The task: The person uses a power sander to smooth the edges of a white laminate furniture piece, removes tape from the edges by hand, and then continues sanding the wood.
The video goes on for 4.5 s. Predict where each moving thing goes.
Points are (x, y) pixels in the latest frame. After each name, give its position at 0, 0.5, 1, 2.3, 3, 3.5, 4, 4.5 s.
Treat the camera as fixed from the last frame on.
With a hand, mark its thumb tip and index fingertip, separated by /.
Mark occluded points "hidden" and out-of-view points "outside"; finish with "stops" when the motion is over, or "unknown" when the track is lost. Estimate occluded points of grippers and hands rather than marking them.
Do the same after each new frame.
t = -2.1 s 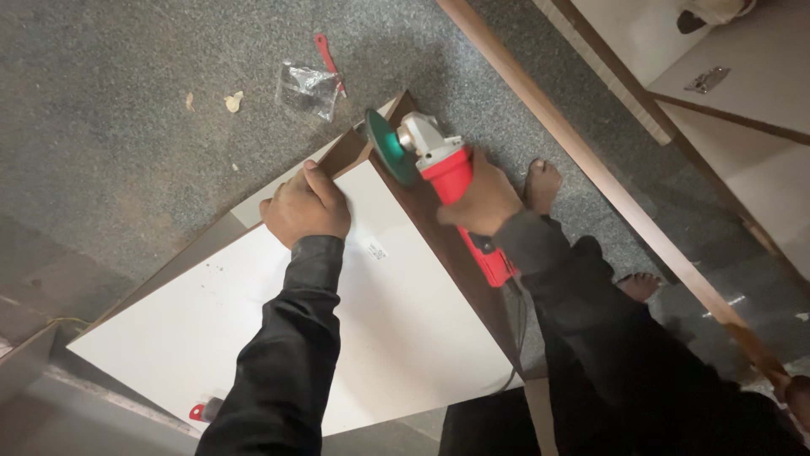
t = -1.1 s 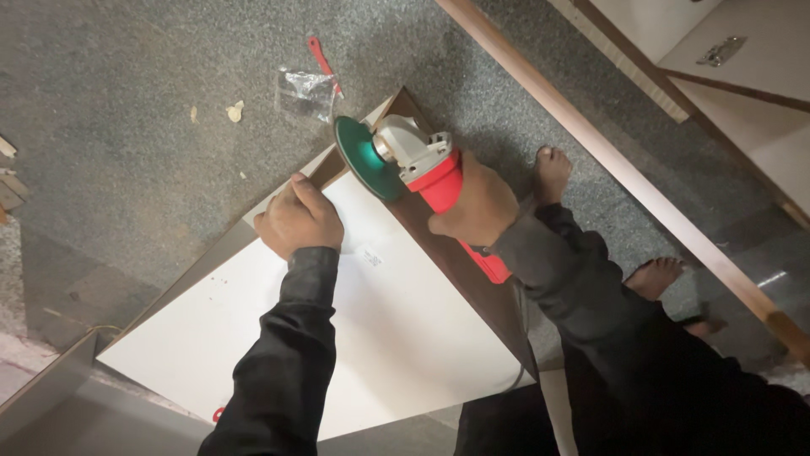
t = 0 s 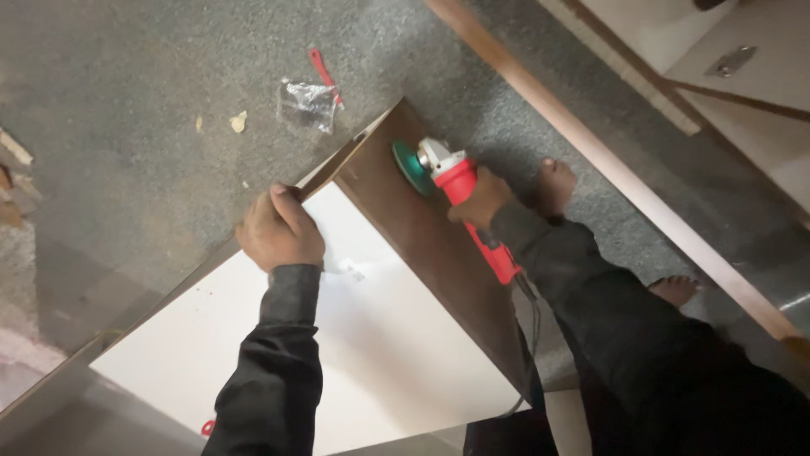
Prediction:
red angle grinder with sanding disc and cord: (462, 196) (518, 222) (464, 258) (408, 218) (438, 185) (428, 200) (412, 221) (462, 233)
left hand: (281, 183)/(293, 188) (314, 150)/(312, 147) (269, 178)/(288, 199) (257, 203)/(273, 234) (256, 210)/(271, 246) (247, 216)/(266, 248) (263, 201)/(279, 224) (275, 177)/(286, 193)
right hand: (452, 214)/(474, 180) (506, 221)/(495, 200) (451, 266)/(437, 237) (420, 241)/(398, 223) (423, 185)/(415, 178) (419, 208)/(403, 196) (419, 241)/(399, 218) (448, 224)/(444, 226)

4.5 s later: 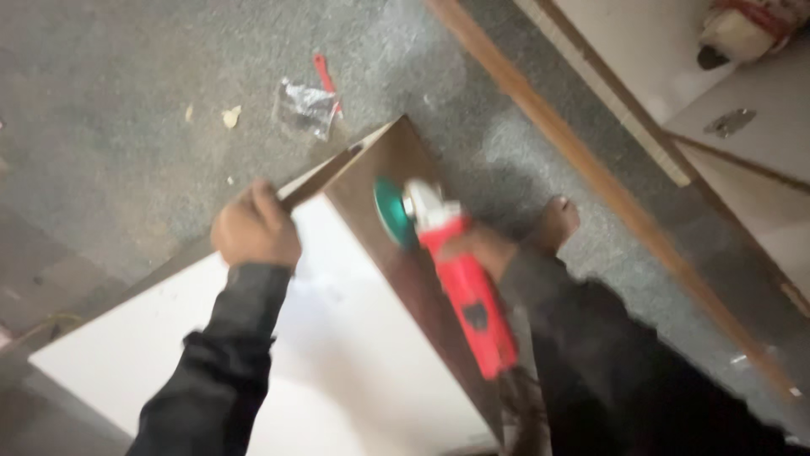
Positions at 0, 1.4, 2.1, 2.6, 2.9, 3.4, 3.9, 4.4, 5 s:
red angle grinder with sanding disc and cord: (453, 263) (638, 392) (584, 312) (530, 303) (527, 346) outside outside outside outside
bunch of blue and red hand tools with a metal blade: outside outside (196, 403) (294, 382) (285, 360) (352, 398) outside outside outside
left hand: (265, 185)/(274, 201) outside (220, 369)/(178, 360) (310, 354)/(271, 337) (295, 336)/(259, 321) (367, 370)/(366, 338) outside outside outside
right hand: (441, 253)/(435, 254) (630, 411)/(593, 387) (548, 333)/(540, 322) (514, 335)/(510, 333) (520, 393)/(512, 375) outside outside outside outside

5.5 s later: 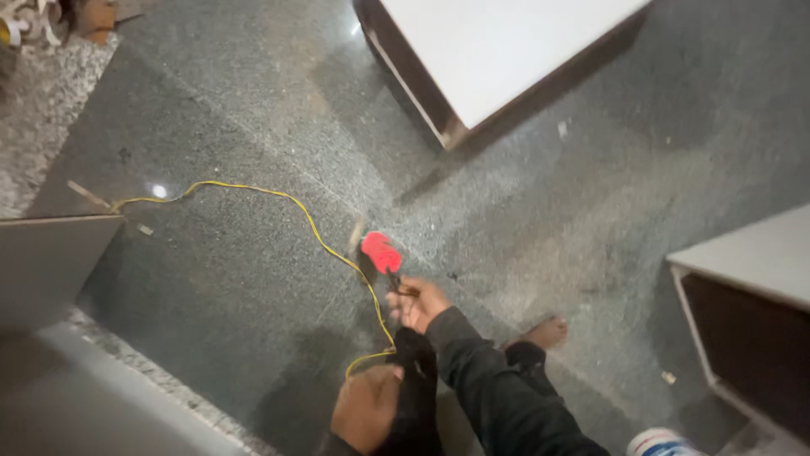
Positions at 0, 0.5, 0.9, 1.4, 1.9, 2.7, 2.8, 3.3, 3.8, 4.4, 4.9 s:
red angle grinder with sanding disc and cord: (378, 251) (318, 226) (323, 263) stops
white laminate cabinet with wood-colored edging: (494, 51) (494, 51) (494, 51) (494, 51) outside outside (575, 5) (626, 21) (632, 85) (612, 148) (702, 102)
left hand: (391, 377)/(394, 377) (275, 326)/(274, 334) (416, 275)/(407, 279) (415, 156)/(399, 155) outside outside/(321, 4) (318, 15)/(333, 30) (391, 107)/(404, 121) (447, 234)/(455, 251) (493, 284)/(498, 310) (495, 134)/(469, 111)
right hand: (400, 274)/(392, 280) (520, 293)/(514, 295) (555, 330)/(559, 322) (593, 99)/(617, 85) (531, 35)/(578, 8) (552, 93)/(593, 77) (558, 124)/(598, 109) (650, 31)/(700, 26) (717, 141)/(801, 117) (693, 241)/(734, 235) (644, 207)/(680, 171)

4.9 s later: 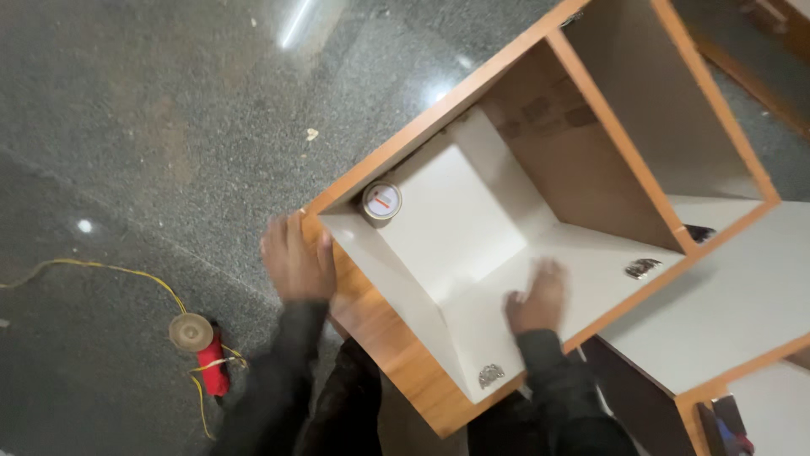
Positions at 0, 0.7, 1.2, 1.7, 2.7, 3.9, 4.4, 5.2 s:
white laminate cabinet with wood-colored edging: (532, 209) (448, 196) stops
small red-orange can with white lid: (380, 203) (380, 203) (380, 203) (380, 203) hidden (433, 166) outside outside
thin dark metal tool: hidden hidden hidden (445, 175) hidden hidden outside hidden
left hand: (335, 241)/(301, 220) (325, 222)/(308, 211) (319, 225)/(303, 215) (319, 225)/(305, 218) (342, 220)/(324, 206) (128, 94)/(120, 118) outside outside
right hand: (512, 288)/(540, 253) (391, 165)/(392, 151) (442, 134)/(447, 120) (441, 155)/(449, 157) (347, 198)/(370, 181) (430, 149)/(466, 171) outside outside

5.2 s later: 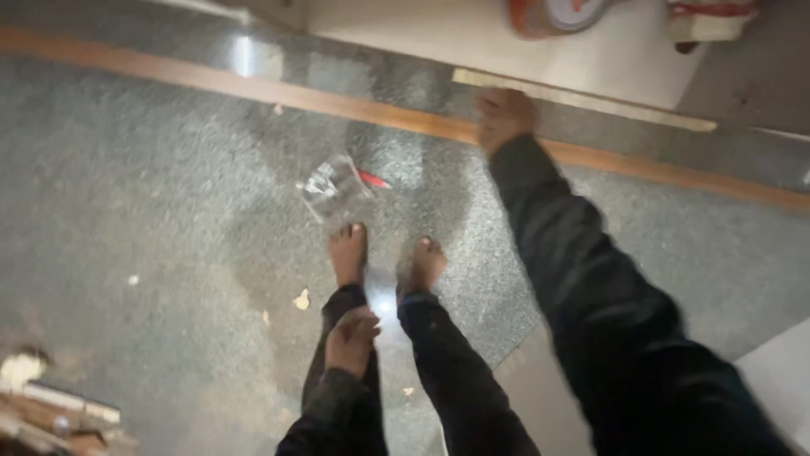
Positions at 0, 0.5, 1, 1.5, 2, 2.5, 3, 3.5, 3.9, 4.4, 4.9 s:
white laminate cabinet with wood-colored edging: (570, 405) (570, 405) (570, 405) (570, 405) outside outside (522, 448) (412, 417) (410, 419) outside outside
left hand: (377, 312)/(380, 307) (335, 329)/(339, 314) (344, 344)/(330, 327) outside outside outside outside outside/(316, 447) (302, 445)/(306, 436) outside outside
right hand: (509, 51)/(496, 51) (513, 277)/(503, 277) (472, 332)/(472, 310) outside outside outside outside outside outside outside outside

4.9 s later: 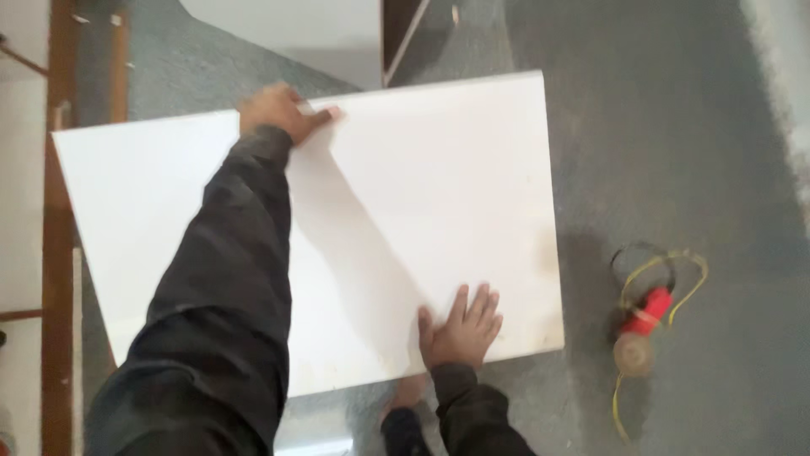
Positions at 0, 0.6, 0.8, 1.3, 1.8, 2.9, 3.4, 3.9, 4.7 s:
white laminate cabinet with wood-colored edging: (329, 234) (314, 192) (312, 198) (327, 197) stops
left hand: (345, 113)/(301, 97) (323, 91)/(299, 100) (322, 103)/(297, 106) (368, 116)/(318, 87) (540, 186)/(531, 154) (452, 106)/(454, 107) (451, 117)/(454, 114) (469, 109)/(473, 108) (455, 118)/(460, 114)
right hand: (421, 315)/(465, 291) (410, 282)/(451, 259) (409, 296)/(449, 274) (399, 287)/(434, 264) (443, 350)/(451, 319) (512, 205)/(504, 222) (513, 207)/(504, 223) (513, 206)/(505, 226) (506, 217)/(499, 234)

